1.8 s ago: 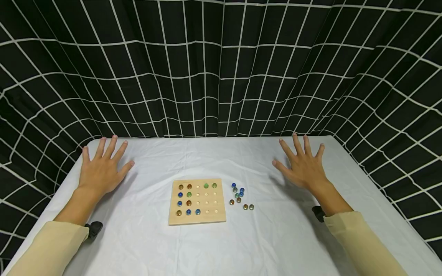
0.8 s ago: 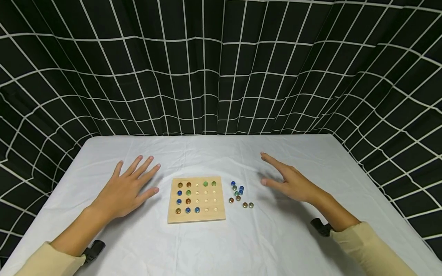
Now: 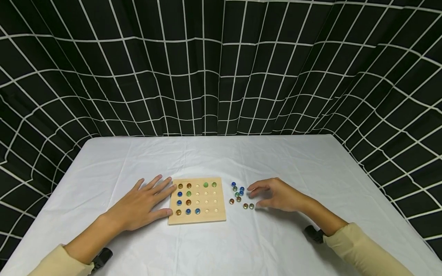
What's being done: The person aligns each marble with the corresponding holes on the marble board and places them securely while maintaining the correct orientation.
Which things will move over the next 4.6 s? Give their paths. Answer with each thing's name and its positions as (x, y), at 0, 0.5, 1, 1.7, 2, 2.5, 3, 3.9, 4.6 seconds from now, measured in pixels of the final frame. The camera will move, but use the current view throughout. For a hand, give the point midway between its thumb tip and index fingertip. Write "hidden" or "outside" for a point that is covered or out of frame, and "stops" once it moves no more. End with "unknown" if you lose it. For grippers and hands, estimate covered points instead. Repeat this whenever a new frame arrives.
pale amber glass marble: (251, 206) (251, 206) (251, 206) (245, 201) (237, 199) (223, 204) (218, 209) stops
right hand: (256, 200) (254, 204) (254, 205) (248, 199) (240, 198) (226, 202) (220, 208) (241, 198) (247, 206)

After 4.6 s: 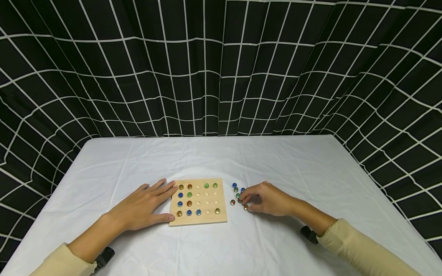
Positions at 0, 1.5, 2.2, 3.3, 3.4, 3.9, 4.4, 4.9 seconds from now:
pale amber glass marble: (246, 207) (217, 202) stops
blue glass marble: (243, 189) hidden hidden (242, 188) (240, 186) (224, 186) (217, 191) (216, 193)
right hand: (248, 207) (221, 201) (228, 188) (245, 187) (244, 186) (227, 186) (220, 192) (218, 192)

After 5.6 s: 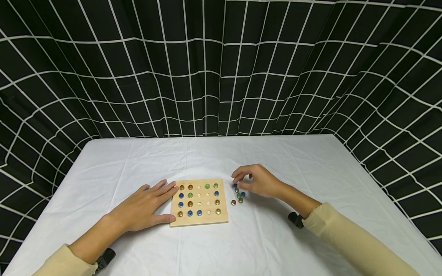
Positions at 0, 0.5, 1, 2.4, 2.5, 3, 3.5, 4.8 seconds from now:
light blue glass marble: (243, 194) (243, 194) (242, 193) (212, 204) (211, 206) (208, 211) stops
right hand: (239, 183) (246, 192) (246, 193) (215, 203) (214, 205) (210, 209) (221, 190) (238, 184)

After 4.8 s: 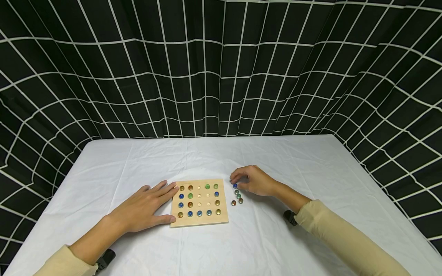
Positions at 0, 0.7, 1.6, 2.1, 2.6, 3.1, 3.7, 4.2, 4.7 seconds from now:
blue glass marble: (235, 186) (227, 185) (208, 198) (208, 203) stops
smoky olive glass marble: (237, 192) (237, 192) (237, 192) (237, 192) (237, 192) (237, 192) (238, 192) (236, 191) (225, 186)
right hand: (238, 184) (231, 184) (211, 199) (210, 200) (226, 184) (239, 188) (240, 190) (238, 188) (229, 185)

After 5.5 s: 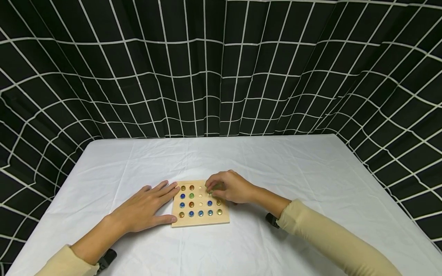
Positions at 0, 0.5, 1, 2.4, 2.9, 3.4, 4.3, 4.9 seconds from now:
green glass marble: (241, 196) (241, 196) (241, 196) (240, 197) (238, 194) (231, 191) (209, 195) (202, 201)
right hand: (213, 192) (212, 192) (231, 185) (242, 195) (241, 192) (234, 189) (212, 194) (204, 199)

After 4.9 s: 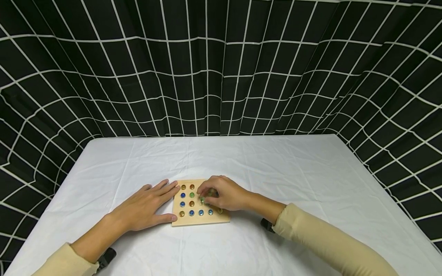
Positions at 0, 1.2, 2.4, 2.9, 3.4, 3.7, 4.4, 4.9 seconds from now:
amber glass marble: hidden hidden (242, 201) (238, 198) (225, 191) (219, 191) (205, 192) (200, 195)
right hand: (204, 198) (220, 191) (244, 201) (240, 197) (229, 190) (222, 190) (207, 191) (202, 193)

